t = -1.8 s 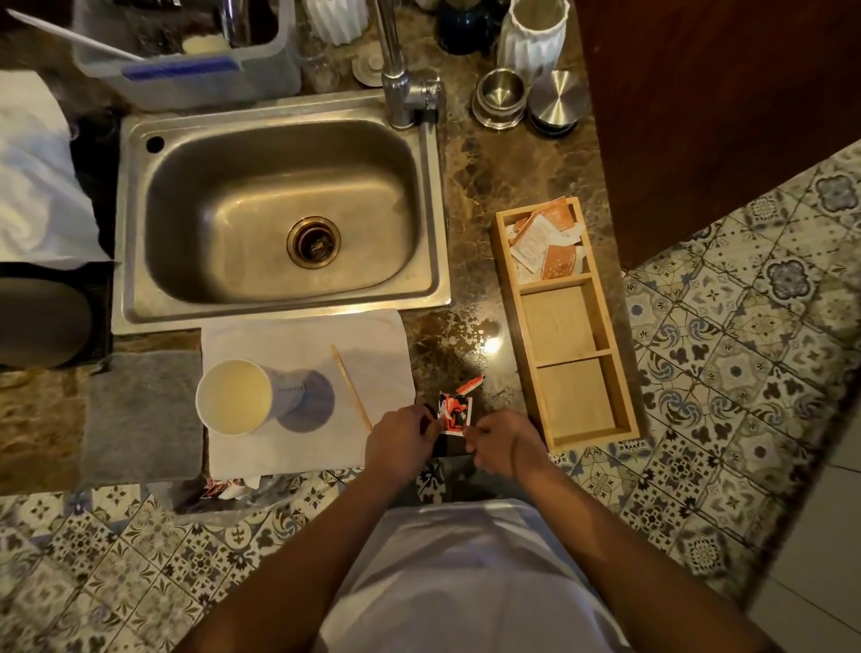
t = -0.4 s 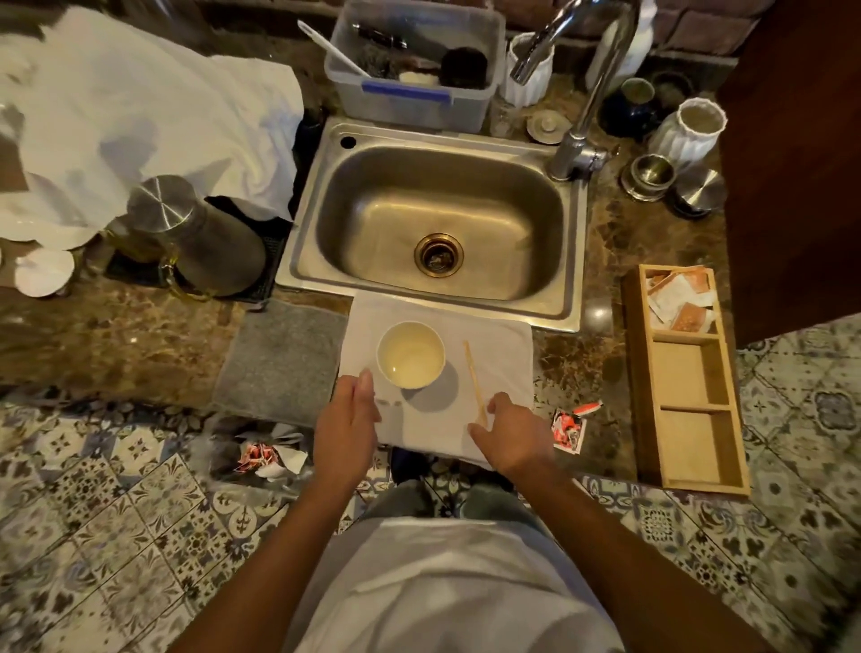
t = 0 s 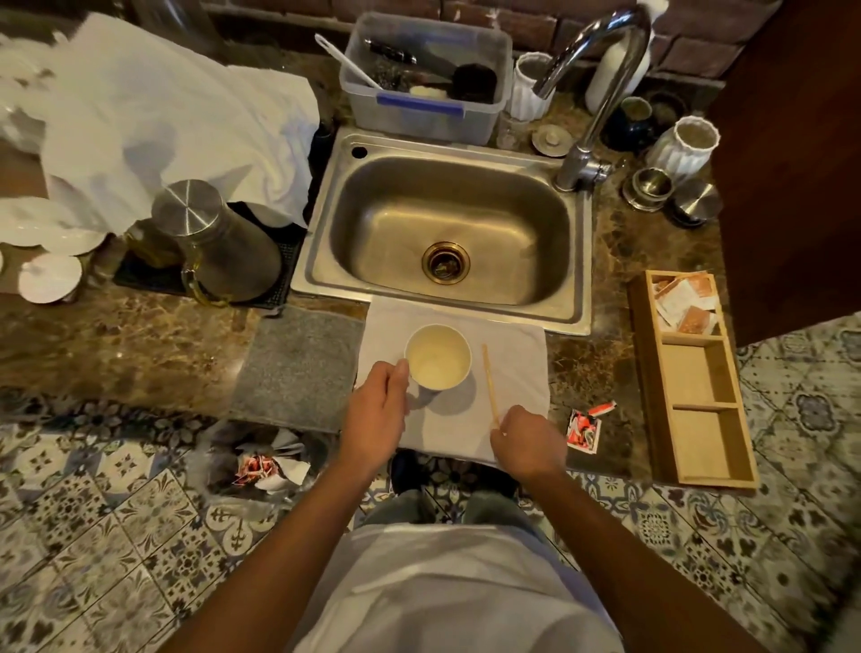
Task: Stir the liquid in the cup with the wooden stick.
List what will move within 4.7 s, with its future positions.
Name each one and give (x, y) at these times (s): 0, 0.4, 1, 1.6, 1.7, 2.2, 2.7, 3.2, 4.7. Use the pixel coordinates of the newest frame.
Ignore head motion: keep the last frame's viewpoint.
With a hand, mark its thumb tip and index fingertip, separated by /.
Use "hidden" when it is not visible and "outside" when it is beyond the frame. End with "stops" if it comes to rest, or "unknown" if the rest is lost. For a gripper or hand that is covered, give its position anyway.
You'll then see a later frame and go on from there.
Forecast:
wooden stir stick: (491, 385) (490, 384) (516, 345) (466, 361) (462, 352) (448, 334) (438, 352) (447, 363) (429, 372)
right hand: (497, 424)/(509, 424) (495, 417)/(507, 421) (515, 379)/(519, 393) (472, 366)/(494, 379) (474, 353)/(492, 368) (459, 317)/(463, 316) (442, 342)/(447, 341) (457, 356)/(460, 351) (437, 361)/(438, 360)

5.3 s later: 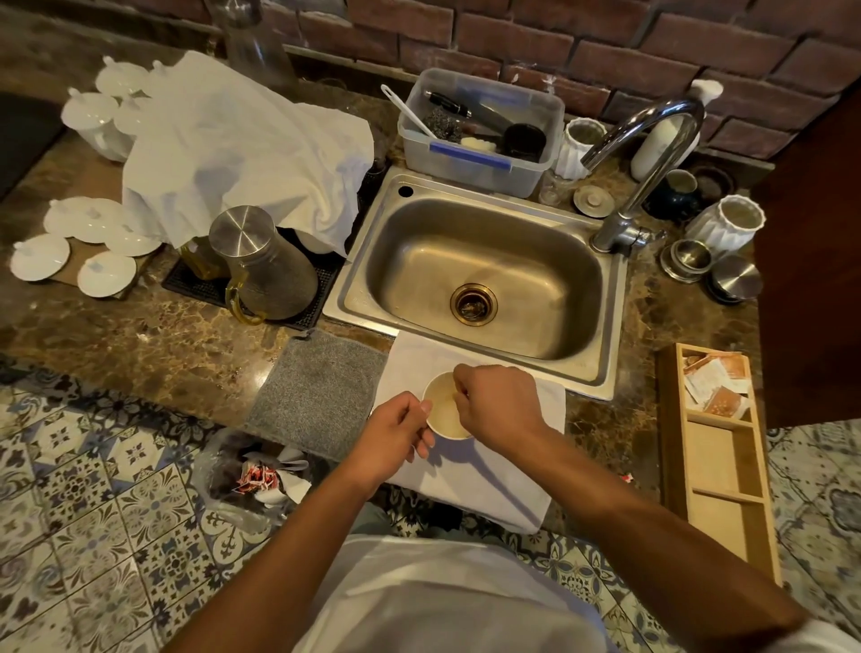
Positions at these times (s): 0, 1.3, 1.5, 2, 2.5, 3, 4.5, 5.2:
wooden stir stick: (453, 399) (447, 410) (458, 421) (453, 398) (463, 404) (449, 406) (466, 414) (467, 414)
right hand: (455, 389)/(459, 384) (453, 407)/(459, 409) (465, 408)/(469, 400) (455, 388)/(458, 379) (470, 408)/(465, 396) (456, 400)/(461, 399) (474, 406)/(481, 409) (474, 412)/(475, 403)

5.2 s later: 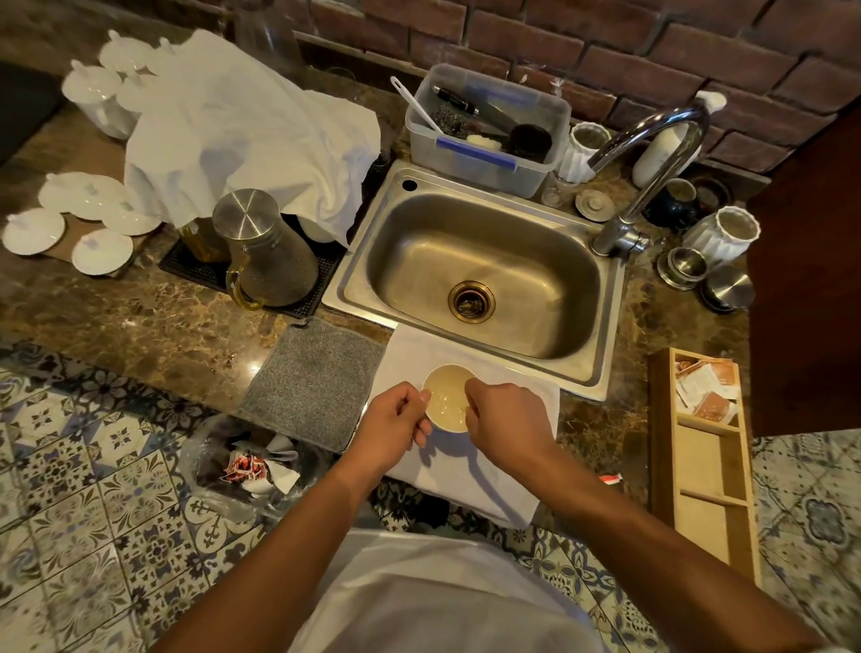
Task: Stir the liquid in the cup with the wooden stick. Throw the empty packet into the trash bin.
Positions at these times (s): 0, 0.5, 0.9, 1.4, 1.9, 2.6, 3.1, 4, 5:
wooden stir stick: (464, 408) (452, 401) (486, 401) (556, 409) (511, 423) (497, 432) stops
left hand: (426, 392)/(424, 417) (425, 391)/(424, 416) (425, 393)/(424, 416) (426, 395)/(423, 418) (426, 395)/(423, 418) (426, 396)/(423, 417) (416, 395)/(425, 424) (545, 416)/(555, 420) (609, 465)/(608, 455)
right hand: (471, 406)/(472, 397) (467, 389)/(475, 403) (536, 392)/(541, 412) (584, 450)/(573, 458) (513, 462)/(506, 470) (497, 463)/(493, 489) (505, 461)/(499, 489) (567, 495)/(570, 488) (593, 499)/(626, 492)

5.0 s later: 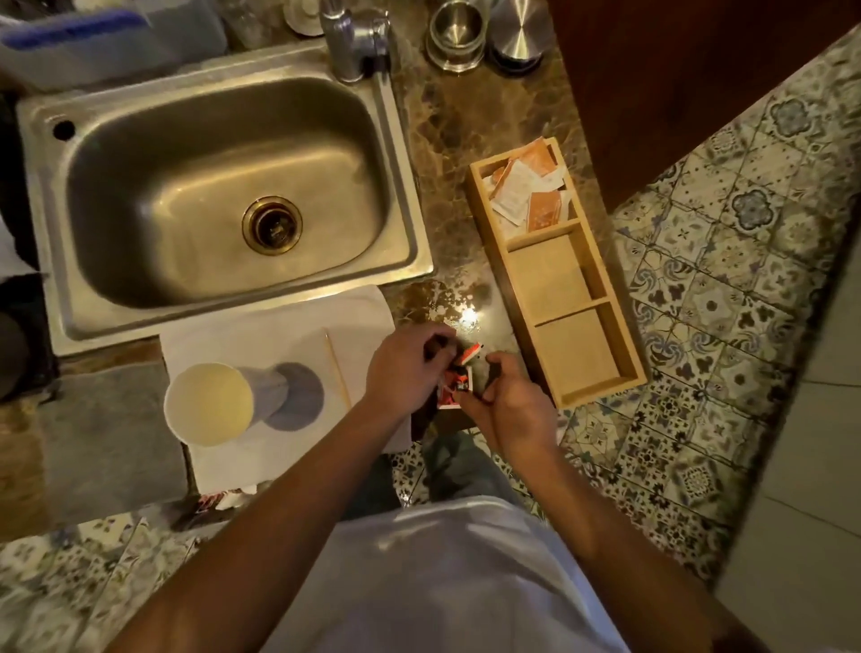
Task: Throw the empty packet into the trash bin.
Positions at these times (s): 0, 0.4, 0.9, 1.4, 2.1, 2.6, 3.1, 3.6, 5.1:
small red powder packet: (455, 388) (454, 388) (455, 390) (454, 386) (469, 358) (358, 362) (194, 521) outside outside
torn red packet strip: (470, 354) (474, 346) (466, 358) (444, 343) (427, 356) (342, 421) (137, 610) outside outside
left hand: (455, 345)/(454, 331) (470, 350)/(475, 316) (462, 354)/(465, 346) (440, 339)/(435, 334) (407, 350)/(410, 353) (313, 430)/(318, 433) (98, 635)/(109, 634) outside outside
right hand: (453, 389)/(489, 357) (460, 384)/(487, 355) (464, 384)/(475, 365) (463, 383)/(472, 362) (478, 359)/(490, 367) (372, 370)/(383, 379) (209, 537)/(217, 544) outside outside

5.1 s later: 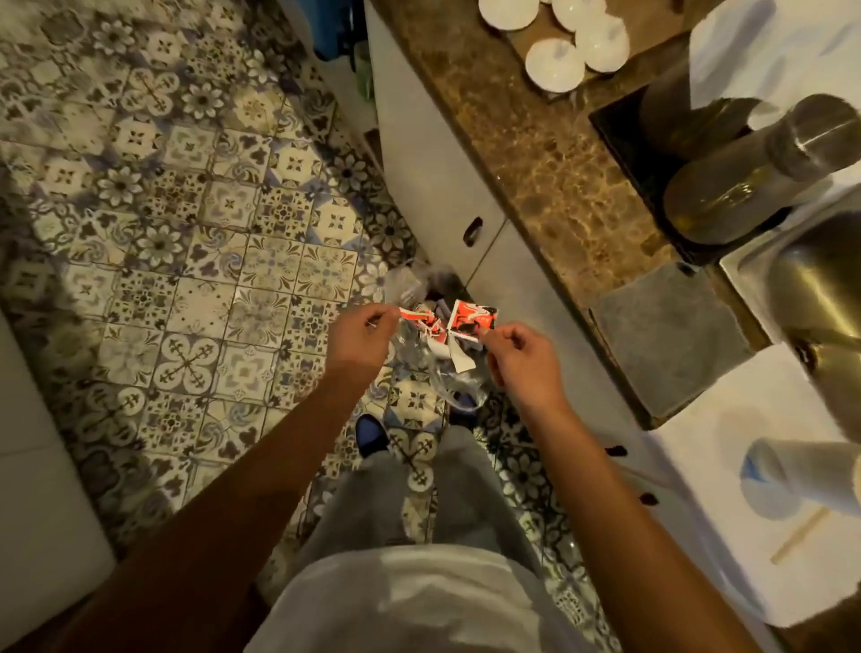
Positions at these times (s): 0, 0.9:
small red powder packet: (472, 320) (443, 330)
left hand: (392, 309)/(398, 315) (417, 316)/(418, 325)
right hand: (482, 328)/(486, 348) (451, 335)/(450, 342)

